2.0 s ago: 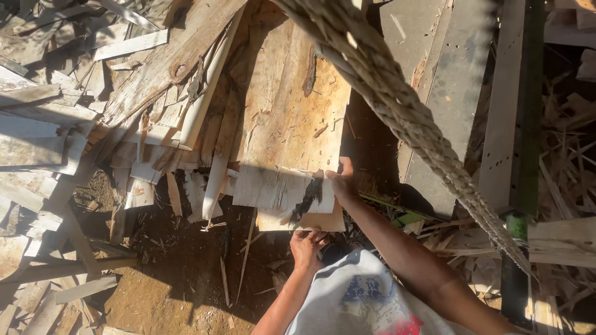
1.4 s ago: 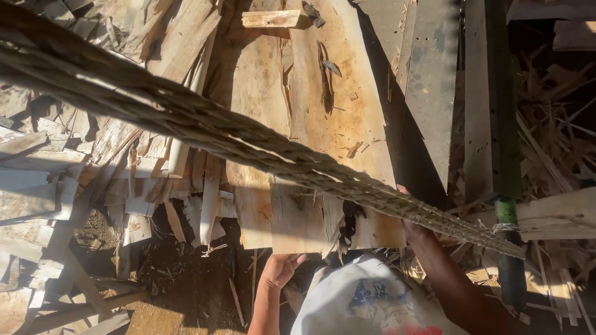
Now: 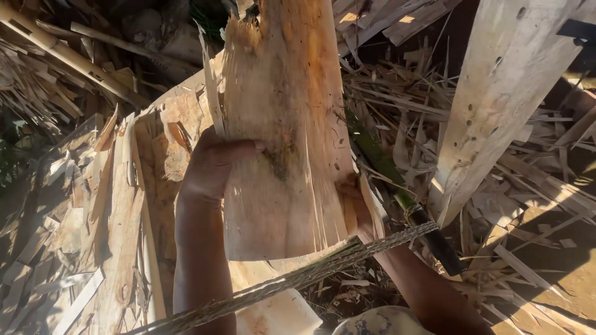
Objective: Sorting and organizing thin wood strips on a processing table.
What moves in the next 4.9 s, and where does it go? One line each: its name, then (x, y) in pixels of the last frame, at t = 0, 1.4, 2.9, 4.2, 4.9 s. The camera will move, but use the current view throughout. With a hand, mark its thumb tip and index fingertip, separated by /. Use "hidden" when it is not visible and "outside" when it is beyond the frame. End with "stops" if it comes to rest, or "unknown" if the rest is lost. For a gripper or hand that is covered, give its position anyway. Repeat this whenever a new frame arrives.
pale orange-stained veneer sheet: (284, 121) (277, 170) (297, 165) (317, 201) (326, 180)
green cutter lever with black handle: (382, 167) (382, 167) (382, 167) (394, 167) (392, 167)
left hand: (254, 151)/(260, 137) (287, 248)/(285, 245) (298, 265)/(297, 256) (316, 292)/(313, 271) (320, 258)/(318, 246)
right hand: (346, 189)/(337, 182) (321, 229)/(330, 204) (427, 293)/(422, 278) (418, 279)/(417, 238) (419, 281)/(422, 246)

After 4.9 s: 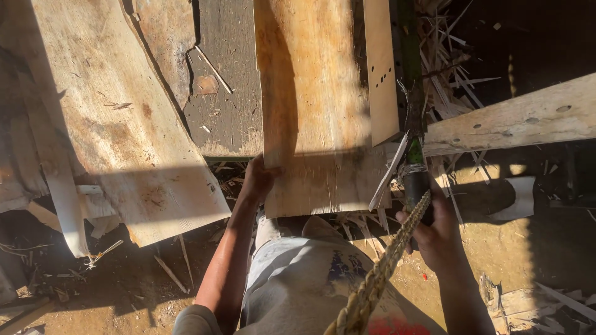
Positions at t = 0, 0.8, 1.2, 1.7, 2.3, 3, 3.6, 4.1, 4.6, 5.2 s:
pale orange-stained veneer sheet: (315, 84) (309, 90) (305, 82) (311, 77) (312, 56) (303, 54) (298, 41) (299, 58) (298, 37) (294, 25)
green cutter lever with black handle: (412, 93) (401, 85) (385, 92) (384, 95) (387, 94) (380, 89) (386, 72) (370, 53) stops
left hand: (283, 169)/(283, 156) (281, 188)/(282, 170) (283, 181)/(284, 166) (286, 168)/(284, 157) (286, 119)/(281, 101) (281, 106)/(276, 94) (276, 111)/(270, 101) (287, 115)/(270, 95) (325, 128)/(325, 127) (266, 114)/(241, 99)
right hand: (401, 217)/(411, 184) (394, 215)/(413, 176) (379, 208)/(403, 174) (373, 204)/(393, 175) (378, 202)/(399, 172) (372, 194)/(384, 182) (375, 188)/(391, 175) (430, 176)/(429, 151) (401, 121)/(414, 102) (429, 106)/(435, 89)

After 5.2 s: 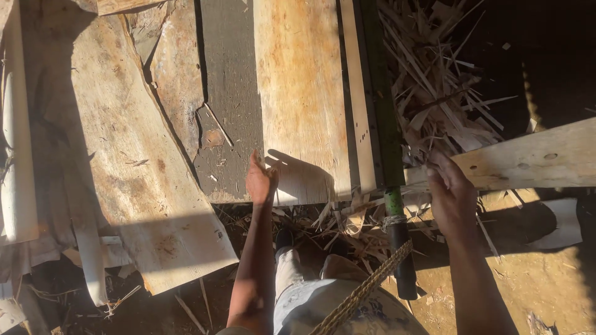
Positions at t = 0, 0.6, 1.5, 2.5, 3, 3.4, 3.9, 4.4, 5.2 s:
pale orange-stained veneer sheet: (300, 84) (301, 87) (298, 83) (288, 115) (272, 117) (269, 114) (290, 97) (277, 126) (272, 134)
left hand: (274, 164)/(250, 150) (290, 171)/(262, 152) (283, 167)/(262, 161) (256, 230)/(257, 228) (272, 245)/(266, 226) (276, 234)/(288, 220) (242, 194)/(263, 198) (236, 260)/(238, 251) (216, 309)/(215, 285)
right hand: (429, 170)/(434, 151) (360, 223)/(357, 216) (347, 197)/(347, 202) (316, 244)/(316, 231) (294, 249)/(297, 242) (237, 274)/(252, 226) (301, 217)/(315, 190) (284, 206)/(291, 194) (262, 69)/(252, 25)

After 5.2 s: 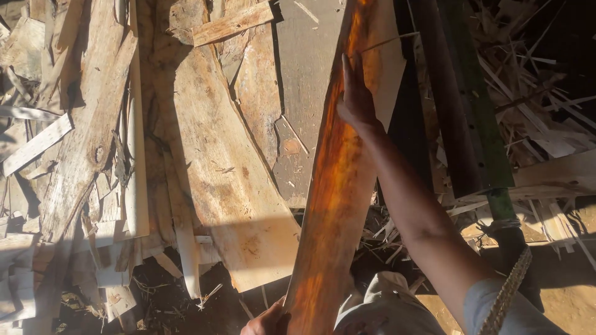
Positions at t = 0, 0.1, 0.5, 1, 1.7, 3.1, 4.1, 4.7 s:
pale orange-stained veneer sheet: (346, 154) (347, 153) (350, 149) (380, 150) (411, 193) (407, 109) (395, 96) (362, 134)
green cutter lever with black handle: (484, 130) (484, 130) (484, 130) (484, 130) (484, 130) (524, 156) (473, 151) (472, 150)
long thin wood sliver: (386, 42) (381, 50) (400, 160) (413, 186) hidden hidden hidden hidden
left hand: (285, 320)/(284, 295) (287, 318)/(285, 295) (289, 282)/(287, 275) (325, 215)/(326, 220) (361, 264)/(361, 261) (374, 164)/(371, 163) (359, 182)/(360, 181) (313, 256)/(312, 246)
right hand: (346, 93)/(345, 54) (343, 85)/(340, 62) (319, 176)/(322, 176) (357, 269)/(367, 269) (554, 276)/(507, 265) (490, 280)/(508, 251) (468, 279)/(477, 258) (470, 279)/(483, 262)

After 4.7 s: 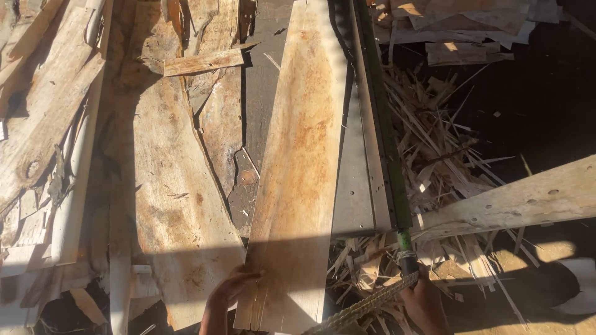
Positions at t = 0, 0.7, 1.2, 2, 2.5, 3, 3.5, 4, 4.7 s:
pale orange-stained veneer sheet: (300, 154) (284, 172) (161, 244) outside outside outside hidden hidden hidden
curved veneer sheet with dark knots: (175, 195) (175, 195) (175, 195) (175, 195) (120, 204) (142, 222) (194, 180) (281, 183) (274, 184)
green cutter lever with black handle: (393, 167) (372, 166) stops
left hand: (261, 276)/(262, 266) (277, 226)/(277, 218) (203, 270)/(200, 261) outside (115, 333)/(119, 326) (175, 319)/(189, 305) (199, 319)/(210, 308) (248, 296)/(254, 286) (269, 305)/(271, 306)
right hand: (405, 286)/(415, 270) (315, 306)/(317, 304) (298, 290)/(292, 273) outside/(83, 331) (198, 299)/(202, 281) (192, 324)/(197, 288) (296, 292)/(284, 276) (332, 292)/(330, 275) (369, 299)/(368, 280)

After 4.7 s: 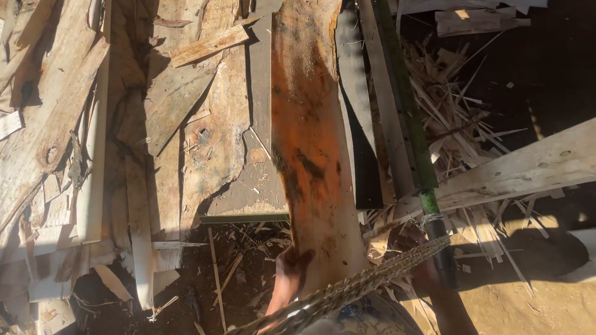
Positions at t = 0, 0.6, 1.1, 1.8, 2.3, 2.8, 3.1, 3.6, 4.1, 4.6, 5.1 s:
curved veneer sheet with dark knots: (309, 144) (310, 136) (347, 144) (354, 136) (359, 130) (362, 134) (365, 132) (361, 135) (360, 133) (355, 95) (353, 88)
green cutter lever with black handle: (415, 135) (449, 109) (441, 122) (430, 124) (431, 130) (437, 136) (442, 135) (431, 137) (431, 130) (429, 130) (420, 136)
left hand: (311, 254)/(312, 255) (304, 281)/(301, 264) (346, 251)/(343, 237) (355, 234)/(354, 227) (368, 216)/(368, 213) (367, 217)/(368, 215) (369, 216)/(369, 217) (368, 215)/(369, 218) (367, 220)/(366, 221) (358, 161)/(357, 163) (358, 148)/(347, 150)
right hand: (406, 249)/(403, 235) (491, 235)/(475, 223) (470, 235)/(461, 218) (452, 237)/(449, 223) (454, 244)/(450, 228) (459, 248)/(455, 228) (461, 246)/(457, 230) (438, 247)/(441, 227) (443, 244)/(446, 223) (439, 237)/(446, 218) (425, 231)/(434, 210)

